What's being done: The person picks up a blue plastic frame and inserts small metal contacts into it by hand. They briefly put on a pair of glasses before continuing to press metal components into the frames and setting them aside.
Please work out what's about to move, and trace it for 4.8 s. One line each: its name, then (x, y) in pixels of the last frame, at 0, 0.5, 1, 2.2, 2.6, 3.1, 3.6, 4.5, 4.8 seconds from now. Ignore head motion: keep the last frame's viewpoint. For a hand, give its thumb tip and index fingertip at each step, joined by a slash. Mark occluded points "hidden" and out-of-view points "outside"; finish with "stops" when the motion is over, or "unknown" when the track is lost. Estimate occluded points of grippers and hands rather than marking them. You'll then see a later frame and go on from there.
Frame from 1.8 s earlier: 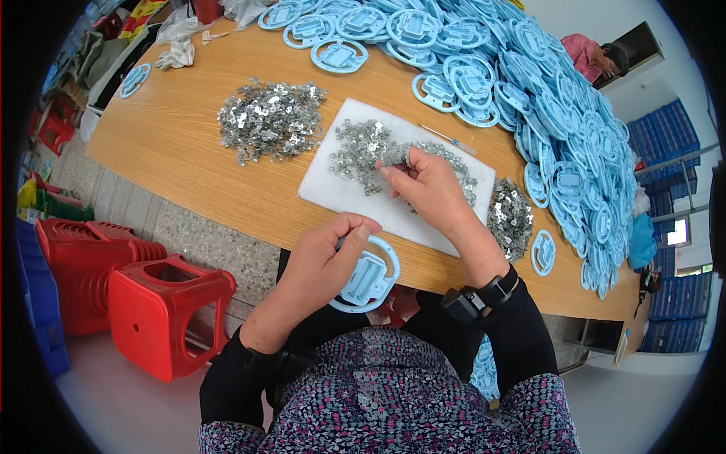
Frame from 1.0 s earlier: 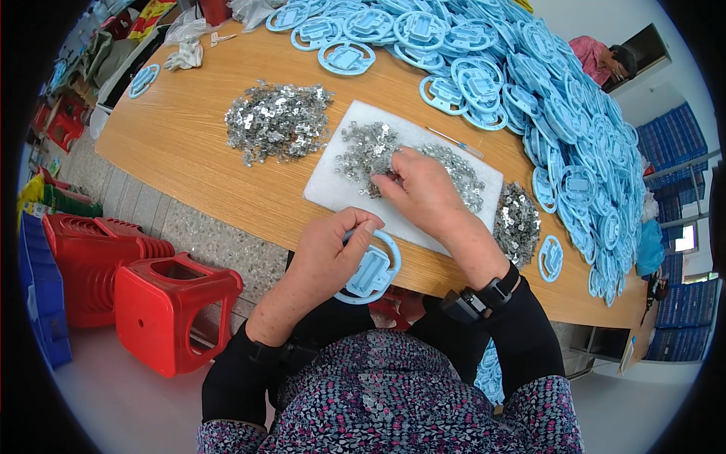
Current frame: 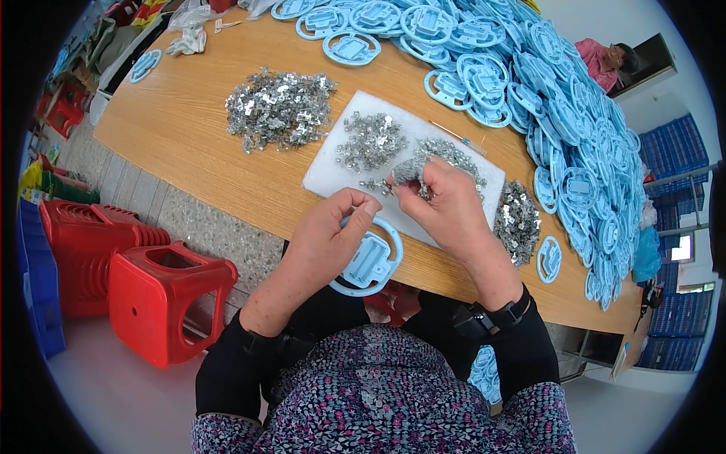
light blue round plastic frame: (366, 257) (366, 258) (367, 237) (363, 234) (367, 240) (367, 241) (365, 235) (330, 208) (331, 215)
small metal contact: (390, 186) (392, 182) (388, 180) (384, 179) (383, 182) (380, 183) (384, 182) (400, 171) (400, 169)
left hand: (371, 209)/(375, 210) (373, 207)/(375, 201) (382, 183)/(376, 185) (376, 182)/(368, 181) (375, 186)/(373, 186) (373, 183)/(375, 194) (375, 181)/(378, 189) (349, 157)/(328, 176) (348, 159)/(341, 166)
right hand: (400, 189)/(414, 190) (405, 183)/(417, 184) (402, 184)/(398, 174) (393, 178)/(401, 190) (389, 192)/(407, 198) (390, 193)/(410, 197) (393, 177)/(404, 187) (405, 168)/(414, 177) (404, 170)/(418, 180)

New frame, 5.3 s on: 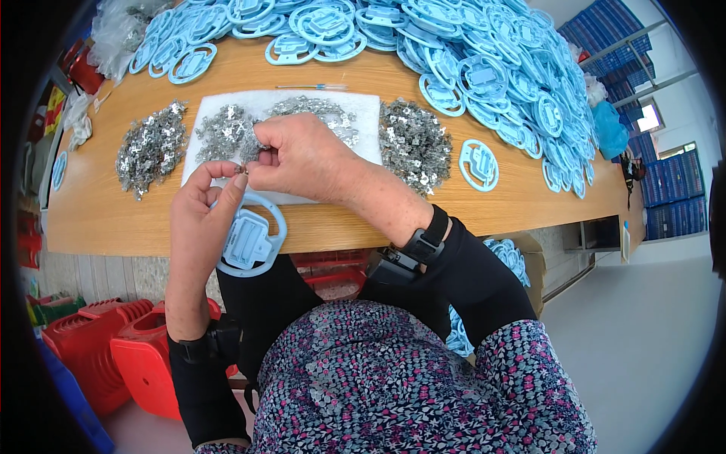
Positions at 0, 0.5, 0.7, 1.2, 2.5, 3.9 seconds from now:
light blue round plastic frame: (247, 235) (269, 265) (274, 255) (314, 254) (338, 235) (351, 242)
small metal contact: (242, 170) (284, 201) (281, 188) (328, 187) (355, 204) hidden
left hand: (241, 179)/(240, 179) (272, 200)/(278, 210) (269, 193)/(276, 200) (319, 193)/(318, 198) (327, 190)/(333, 188) (337, 228)/(346, 191)
right hand: (253, 171)/(277, 159) (294, 200)/(313, 187) (294, 182)/(295, 179) (332, 175)/(341, 180) (361, 213)/(380, 211) (365, 218)/(363, 212)

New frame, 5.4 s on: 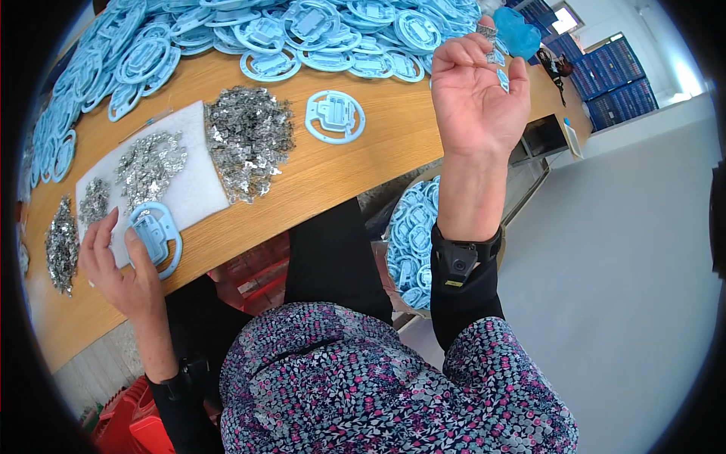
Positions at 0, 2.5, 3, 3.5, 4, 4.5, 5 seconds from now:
left hand: (125, 234)/(113, 213) (419, 320)/(419, 304) (425, 279)/(428, 267) (408, 255)/(415, 248) (371, 260)/(398, 228) (361, 248)/(375, 204) unknown
right hand: (515, 55)/(490, 23) (672, 147)/(675, 175) (669, 137)/(670, 170) (615, 73)/(629, 95) (543, 57)/(472, 8) (477, 32)/(391, 7) (251, 164)/(232, 174)

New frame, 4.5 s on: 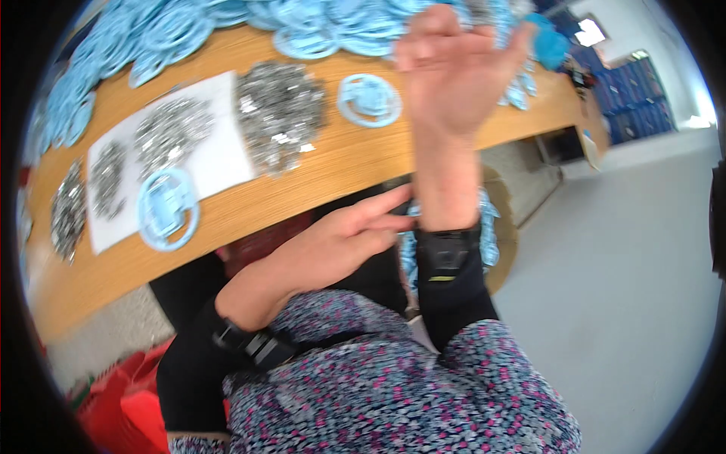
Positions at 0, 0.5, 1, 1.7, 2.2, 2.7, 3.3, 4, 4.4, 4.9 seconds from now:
right hand: (531, 33)/outside (296, 128)/(272, 138) (174, 273)/(182, 273) (168, 350)/(150, 324) (197, 380)/(186, 362) (198, 382)/(182, 360) (167, 338)/(153, 323) (166, 347)/(178, 310) (170, 359)/(171, 320) (174, 325)/(184, 302)

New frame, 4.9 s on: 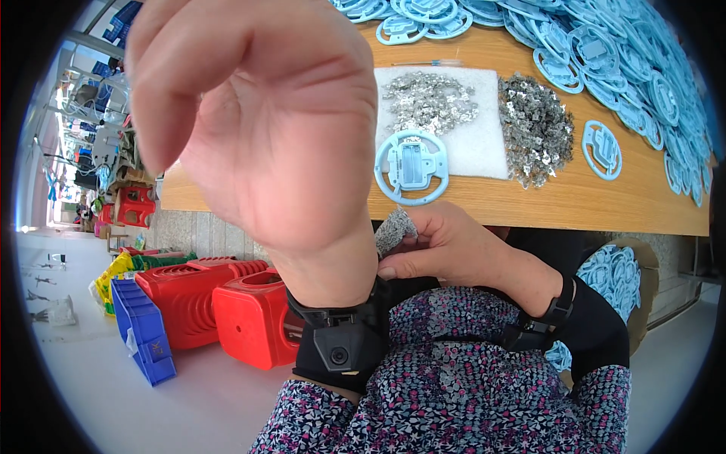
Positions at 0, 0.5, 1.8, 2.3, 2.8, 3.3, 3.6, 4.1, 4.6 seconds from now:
left hand: (146, 18)/(133, 22) outside (604, 269)/(611, 258) (626, 278)/(630, 272) (619, 315)/(624, 309) (614, 288)/(620, 281) (596, 263)/(607, 259) (593, 278)/(589, 236) (484, 283)/(479, 282)
right hand: (382, 271)/(399, 256) (408, 277)/(398, 249) unknown

